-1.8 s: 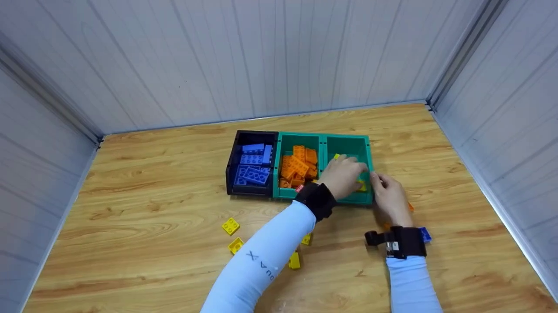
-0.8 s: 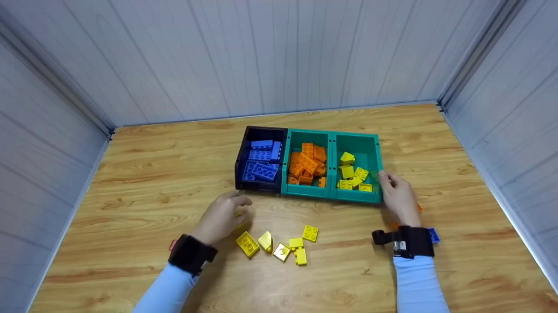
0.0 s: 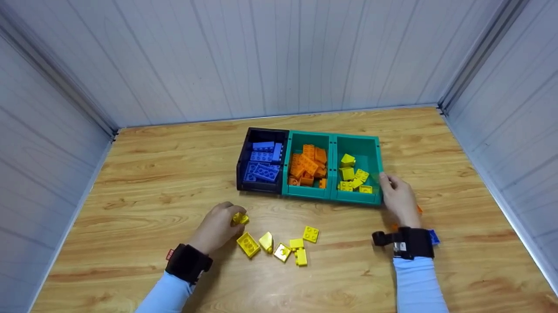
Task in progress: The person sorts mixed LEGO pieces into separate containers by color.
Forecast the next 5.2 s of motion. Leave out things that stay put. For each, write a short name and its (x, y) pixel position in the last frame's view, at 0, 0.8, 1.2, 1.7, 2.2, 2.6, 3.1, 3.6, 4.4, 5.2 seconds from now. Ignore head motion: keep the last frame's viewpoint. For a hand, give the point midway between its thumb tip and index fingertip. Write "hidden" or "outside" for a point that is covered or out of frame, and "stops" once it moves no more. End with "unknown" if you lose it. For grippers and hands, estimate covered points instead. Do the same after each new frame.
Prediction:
yellow square studded brick: (240, 218) (353, 179) (359, 179) (358, 186) (358, 186) hidden hidden hidden hidden hidden
yellow sloped brick: (267, 242) (267, 242) (267, 242) (267, 242) (267, 242) (267, 242) (263, 245) (263, 247) (274, 240) (327, 259)
left hand: (243, 218) (354, 182) (360, 179) (290, 165) (229, 170) (235, 170) (237, 174) stops
right hand: (379, 170) (379, 172) (379, 172) (380, 171) (385, 170) (322, 193) (259, 245) (264, 242) (272, 238) (314, 225)

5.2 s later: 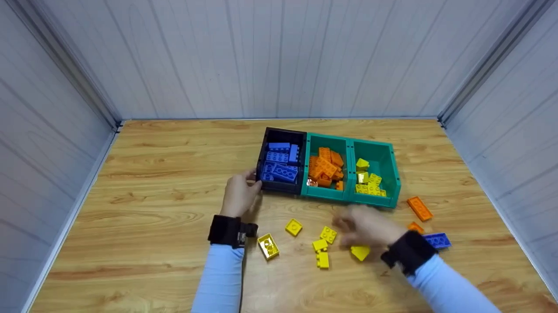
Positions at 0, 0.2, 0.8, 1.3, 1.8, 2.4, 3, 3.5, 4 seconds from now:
yellow sloped brick: (360, 252) (360, 252) (367, 205) (373, 173) stops
yellow flat square piece: (294, 227) (294, 227) (294, 227) (294, 227) (294, 227) (292, 229) (315, 211) (373, 157) hidden
right hand: (335, 225) (343, 246) (359, 209) (372, 169) (357, 167) (284, 227) (305, 211) (366, 159) unknown

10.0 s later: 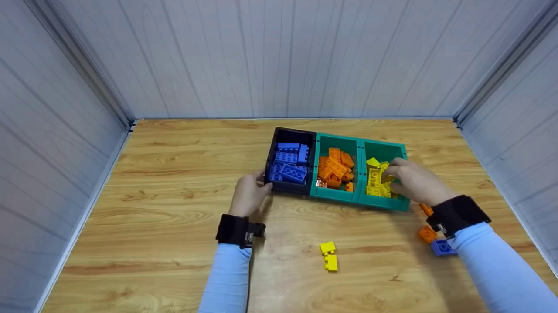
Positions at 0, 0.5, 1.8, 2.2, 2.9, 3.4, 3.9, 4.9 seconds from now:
small yellow brick: (328, 248) (328, 248) (357, 209) (382, 183) stops
small yellow brick: (331, 263) (331, 263) (331, 263) (331, 263) (331, 263) (331, 263) (331, 266) (352, 238)
right hand: (381, 183) (341, 225) (350, 212) (372, 187) (369, 191) (338, 237) (324, 268) (345, 239)

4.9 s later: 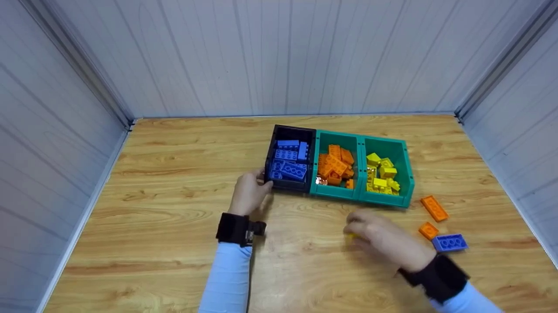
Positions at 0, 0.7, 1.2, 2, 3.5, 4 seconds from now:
small yellow brick: (352, 236) (387, 157) (385, 161) (385, 161) hidden hidden
long orange brick: (434, 208) (434, 208) (434, 208) (434, 208) (395, 155) hidden
right hand: (345, 237) (379, 160) (377, 161) (427, 169) (386, 154) unknown

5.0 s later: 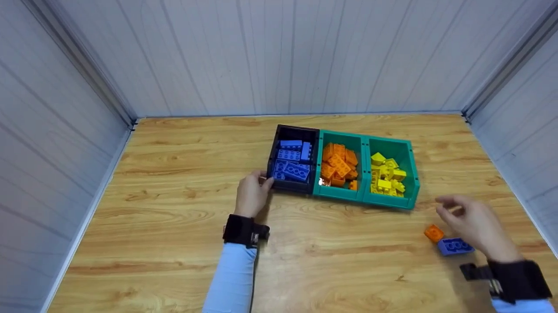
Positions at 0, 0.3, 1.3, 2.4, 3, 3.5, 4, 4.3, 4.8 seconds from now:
orange square brick: (434, 233) (434, 233) (432, 217) (350, 180) stops
right hand: (431, 202) (430, 228) (421, 215) (346, 181) (420, 161) (451, 202) (441, 236) (438, 232) unknown

